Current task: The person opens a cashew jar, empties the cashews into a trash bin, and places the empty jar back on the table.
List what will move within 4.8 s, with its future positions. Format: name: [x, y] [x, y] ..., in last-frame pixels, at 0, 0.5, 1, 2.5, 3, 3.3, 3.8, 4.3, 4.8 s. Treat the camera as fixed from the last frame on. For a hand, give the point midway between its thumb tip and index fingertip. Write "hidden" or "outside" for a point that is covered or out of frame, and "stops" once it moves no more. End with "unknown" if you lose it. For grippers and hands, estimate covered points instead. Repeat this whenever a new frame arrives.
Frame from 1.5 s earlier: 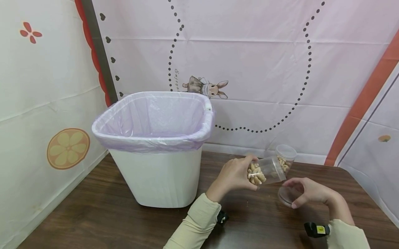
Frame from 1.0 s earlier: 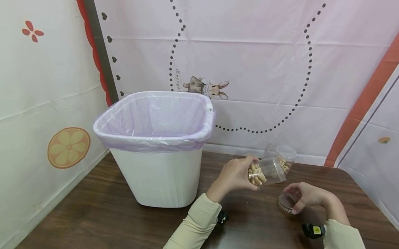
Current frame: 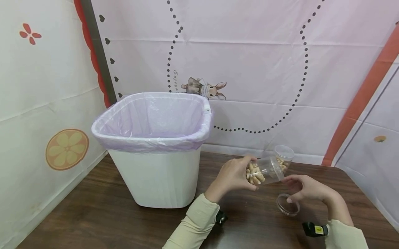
clear plastic cashew jar: [264, 171] [261, 168] [254, 162] [206, 142] [160, 107] [135, 89] [119, 79] [113, 82] [121, 88]
left hand: [255, 175] [254, 174] [251, 169] [201, 150] [160, 113] [133, 96] [115, 88] [108, 90] [115, 94]
right hand: [284, 192] [281, 181] [275, 170] [253, 146] [250, 140] [244, 137] [234, 133] [222, 123] [211, 112]

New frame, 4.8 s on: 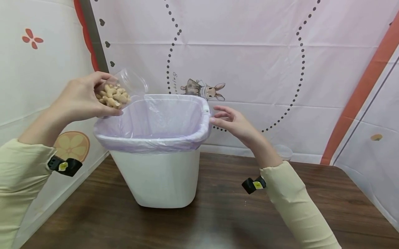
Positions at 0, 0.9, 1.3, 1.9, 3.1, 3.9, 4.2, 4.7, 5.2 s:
clear plastic cashew jar: [122, 90] [133, 98] [134, 100] [138, 105] [143, 107] [144, 110] [144, 110] [144, 110] [147, 111]
left hand: [116, 96] [123, 98] [123, 100] [123, 100] [128, 102] [130, 99] [128, 100] [131, 99] [132, 99]
right hand: [210, 113] [201, 113] [201, 115] stops

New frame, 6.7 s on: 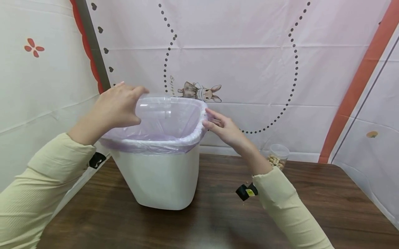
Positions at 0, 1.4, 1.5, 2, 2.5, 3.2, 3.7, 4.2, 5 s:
clear plastic cashew jar: [153, 109] [199, 90] [202, 92] [215, 88] [232, 96] [254, 120] [271, 137] [278, 150] [279, 159]
left hand: [138, 104] [187, 103] [190, 103] [207, 104] [227, 108] [250, 127] [264, 146] [272, 156] [274, 164]
right hand: [203, 115] [234, 118] [237, 119] [251, 120] [263, 123] [277, 133] [287, 141] [294, 148] [300, 156]

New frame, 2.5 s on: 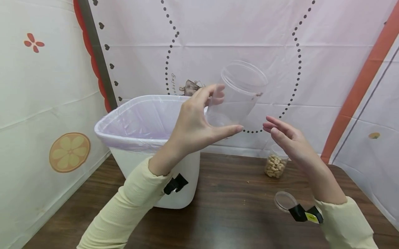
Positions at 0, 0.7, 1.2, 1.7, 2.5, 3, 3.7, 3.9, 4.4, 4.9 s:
clear plastic cashew jar: [237, 95] [258, 120] [274, 137] [281, 150] [281, 159] [279, 162] [281, 168] [282, 169] [282, 172] [284, 176]
left hand: [232, 107] [254, 127] [268, 146] [275, 156] [277, 164] [276, 167] [277, 170] [277, 171] [277, 175] [278, 178]
right hand: [266, 123] [280, 133] [290, 141] [297, 149] [303, 156] [305, 159] [305, 163] [306, 163] [306, 164] [301, 156]

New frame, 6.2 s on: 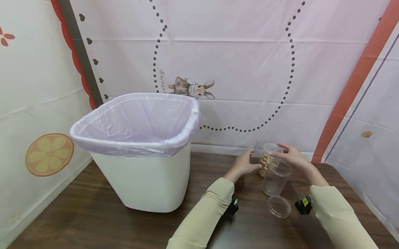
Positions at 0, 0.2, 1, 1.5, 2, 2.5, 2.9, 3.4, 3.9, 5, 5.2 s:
clear cashew jar with lid: [269, 159] [269, 159] [270, 157] [272, 150] [269, 146] [269, 145] [269, 149] [266, 152] [266, 154] [265, 159] [266, 159]
left hand: [256, 158] [258, 159] [260, 161] [259, 156] [261, 150] [262, 150] [263, 153] [259, 154] [259, 158] [260, 166] [259, 164]
right hand: [273, 148] [272, 149] [275, 148] [281, 141] [279, 137] [282, 137] [281, 141] [280, 143] [279, 143] [276, 143] [283, 144]

